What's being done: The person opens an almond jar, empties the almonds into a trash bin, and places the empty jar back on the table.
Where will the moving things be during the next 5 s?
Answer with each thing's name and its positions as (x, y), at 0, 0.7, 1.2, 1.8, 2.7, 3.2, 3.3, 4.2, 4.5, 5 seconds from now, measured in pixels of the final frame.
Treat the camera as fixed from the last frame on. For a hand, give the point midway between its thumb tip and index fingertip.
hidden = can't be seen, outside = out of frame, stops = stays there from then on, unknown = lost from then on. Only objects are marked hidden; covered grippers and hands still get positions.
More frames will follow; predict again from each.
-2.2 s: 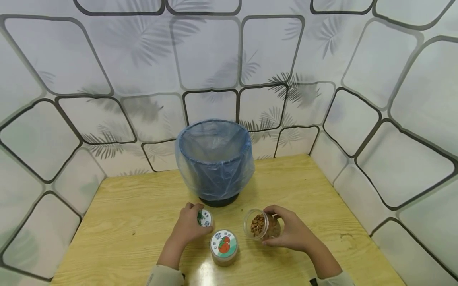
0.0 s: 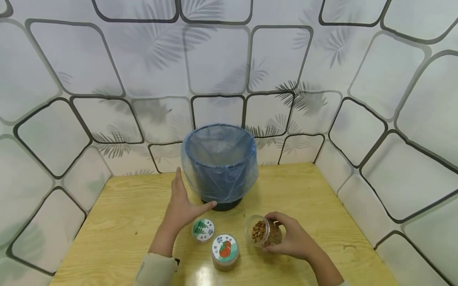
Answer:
clear plastic almond jar: (263, 232) (264, 231) (264, 232) (264, 231) (263, 225) (266, 208) (266, 204) (270, 183) (268, 173) (264, 159)
left hand: (197, 185) (204, 165) (208, 154) (220, 148) (222, 150) unknown
right hand: (262, 233) (262, 233) (263, 233) (262, 232) (261, 226) (265, 209) (265, 206) (269, 183) (269, 174) (265, 161)

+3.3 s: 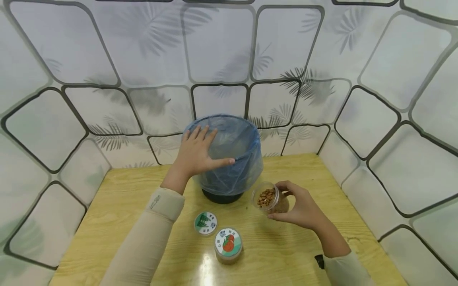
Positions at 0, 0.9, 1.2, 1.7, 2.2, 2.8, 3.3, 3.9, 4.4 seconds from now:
clear plastic almond jar: (270, 199) (275, 178) (273, 168) (268, 152) (268, 143) (266, 132) (262, 127) (259, 126) (256, 127)
right hand: (270, 201) (274, 178) (274, 169) (270, 155) (269, 145) (266, 135) (261, 131) (257, 128) (256, 129)

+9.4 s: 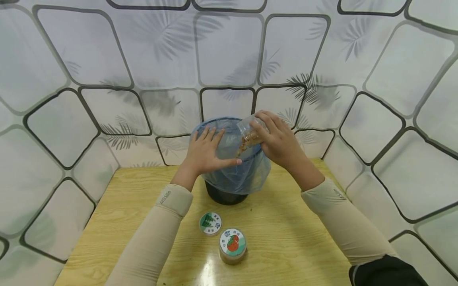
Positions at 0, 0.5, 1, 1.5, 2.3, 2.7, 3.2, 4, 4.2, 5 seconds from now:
clear plastic almond jar: (254, 130) (252, 130) (250, 130) (250, 129) (255, 128) (262, 128) (272, 130) (278, 143) (279, 145) (284, 156)
right hand: (257, 127) (255, 128) (252, 131) (253, 131) (258, 127) (265, 127) (276, 129) (280, 142) (280, 145) (284, 155)

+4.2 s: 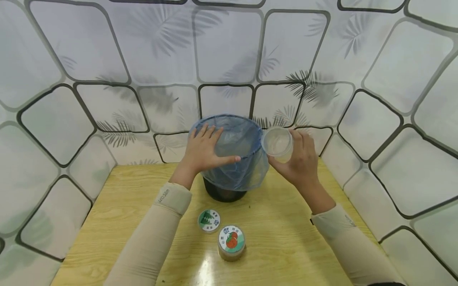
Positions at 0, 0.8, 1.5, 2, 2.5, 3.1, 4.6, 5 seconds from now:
clear plastic almond jar: (278, 143) (283, 154) (289, 166) (290, 175) (287, 189) (280, 202) (278, 209) (280, 209)
left hand: (230, 142) (227, 136) (212, 143) (207, 156) (204, 172) (209, 185) (216, 199) (216, 207)
right hand: (279, 143) (283, 152) (286, 163) (288, 173) (285, 189) (278, 201) (277, 204) (269, 207)

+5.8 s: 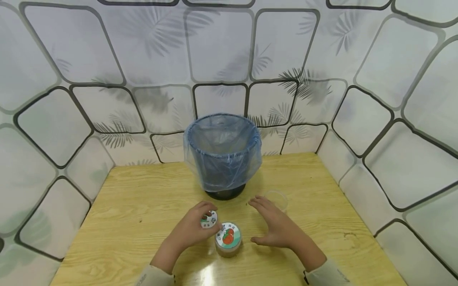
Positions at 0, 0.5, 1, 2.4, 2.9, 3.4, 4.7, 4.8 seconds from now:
jar with tomato-picture lid: (228, 239) (228, 239) (228, 239) (229, 238) (228, 237) (228, 236) (233, 225) (233, 225)
left hand: (221, 218) (227, 224) (230, 229) (234, 238) (234, 238) (234, 235) (236, 224) (236, 224)
right hand: (250, 219) (247, 222) (244, 229) (233, 244) (232, 244) (231, 239) (232, 228) (232, 228)

